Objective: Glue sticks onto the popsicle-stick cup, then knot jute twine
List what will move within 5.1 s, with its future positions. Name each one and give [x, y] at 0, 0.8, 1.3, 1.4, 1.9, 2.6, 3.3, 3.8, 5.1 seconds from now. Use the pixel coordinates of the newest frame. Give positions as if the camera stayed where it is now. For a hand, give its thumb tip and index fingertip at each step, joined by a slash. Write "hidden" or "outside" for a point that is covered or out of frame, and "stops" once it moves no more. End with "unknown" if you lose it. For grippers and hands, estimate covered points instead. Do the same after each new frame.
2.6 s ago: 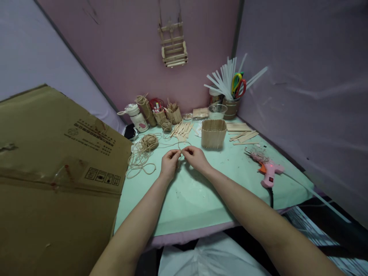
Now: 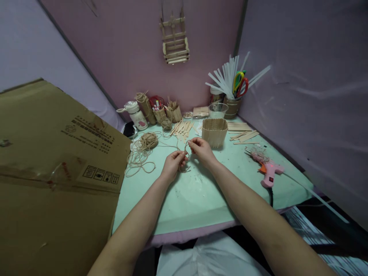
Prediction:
right hand: [188, 142]/[190, 145] [184, 150]/[183, 152] [189, 148]/[187, 150] [189, 149]/[186, 146] [184, 150]/[181, 153] [184, 148]/[187, 152] [186, 150]/[188, 149] [184, 148]/[187, 150] [185, 150]/[185, 150]

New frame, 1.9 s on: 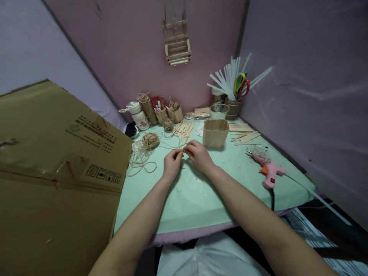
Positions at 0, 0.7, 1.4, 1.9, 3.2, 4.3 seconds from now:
right hand: [185, 150]/[182, 153] [185, 148]/[188, 152] [188, 150]/[189, 149] [186, 148]/[188, 150] stops

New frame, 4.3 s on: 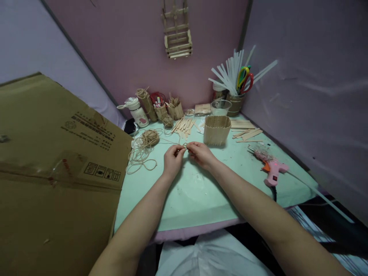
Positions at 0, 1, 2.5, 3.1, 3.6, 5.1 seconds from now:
knotted jute twine strand: [186, 146] [193, 151] [188, 147] [187, 148] [189, 147] [181, 147]
left hand: [185, 149]/[185, 150] [192, 155]/[193, 160] [186, 151]/[189, 153] [189, 152]/[188, 151] [189, 150]/[188, 150] [182, 148]/[183, 147]
right hand: [185, 146]/[187, 148] [194, 140]/[195, 144] [188, 142]/[192, 147] [186, 145]/[189, 148] [186, 143]/[191, 148] [190, 145]/[190, 143]

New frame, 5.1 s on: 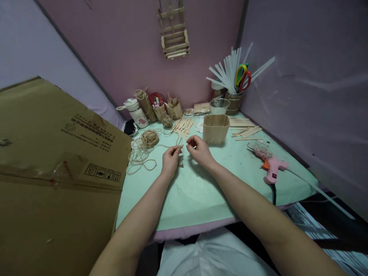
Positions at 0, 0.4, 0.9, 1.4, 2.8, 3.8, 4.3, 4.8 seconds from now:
knotted jute twine strand: [180, 146] [190, 150] [191, 149] [183, 148] [184, 147] [183, 148] [184, 146] [186, 150]
left hand: [181, 148]/[182, 147] [190, 152]/[190, 153] [190, 154]/[191, 154] [183, 149]/[184, 149] [184, 150]/[182, 150] [183, 149]/[183, 150] [184, 149]/[184, 149] [186, 152]/[188, 156]
right hand: [188, 145]/[188, 143] [190, 139]/[192, 143] [193, 139]/[193, 143] [185, 148]/[183, 150] [184, 147]/[184, 149] [185, 149]/[184, 152] [185, 145]/[185, 148] [187, 145]/[187, 148]

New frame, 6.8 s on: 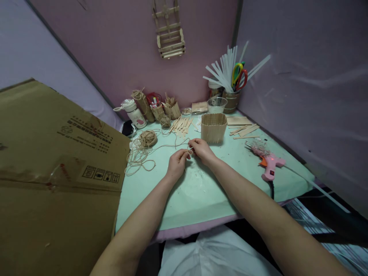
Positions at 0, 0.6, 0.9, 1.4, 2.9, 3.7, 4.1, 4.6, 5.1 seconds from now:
knotted jute twine strand: [189, 150] [180, 147] [182, 147] [183, 148] [181, 146] [181, 148] [182, 147] [193, 152] [186, 148]
left hand: [187, 152]/[191, 153] [181, 150]/[184, 150] [182, 150]/[185, 152] [184, 149]/[186, 154] [182, 149]/[182, 149] [182, 152]/[184, 151] [184, 151]/[185, 151] [193, 156]/[191, 161] [186, 150]/[188, 151]
right hand: [189, 141]/[189, 144] [182, 148]/[180, 150] [183, 146]/[184, 149] [183, 145]/[184, 148] [184, 146]/[183, 148] [182, 147]/[182, 148] [182, 147]/[184, 148] [192, 142]/[193, 144] [188, 140]/[190, 141]

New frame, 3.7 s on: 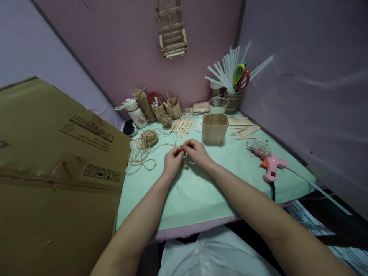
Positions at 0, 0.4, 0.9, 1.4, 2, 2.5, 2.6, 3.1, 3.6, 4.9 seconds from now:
knotted jute twine strand: [182, 148] [184, 147] [194, 152] [187, 147] [190, 150] [194, 151] [192, 149] [182, 147] stops
left hand: [184, 151]/[185, 151] [185, 151]/[186, 151] [194, 156]/[192, 161] [187, 149]/[189, 151] [190, 152]/[192, 154] [195, 154]/[198, 155] [192, 151]/[194, 153] [183, 149]/[185, 151] stops
right hand: [184, 146]/[184, 147] [184, 146]/[185, 148] [194, 142]/[194, 143] [190, 140]/[191, 140] [187, 142]/[188, 144] [191, 140]/[191, 143] [192, 141]/[190, 142] [184, 147]/[180, 149] [184, 145]/[184, 147] [185, 145]/[185, 141]

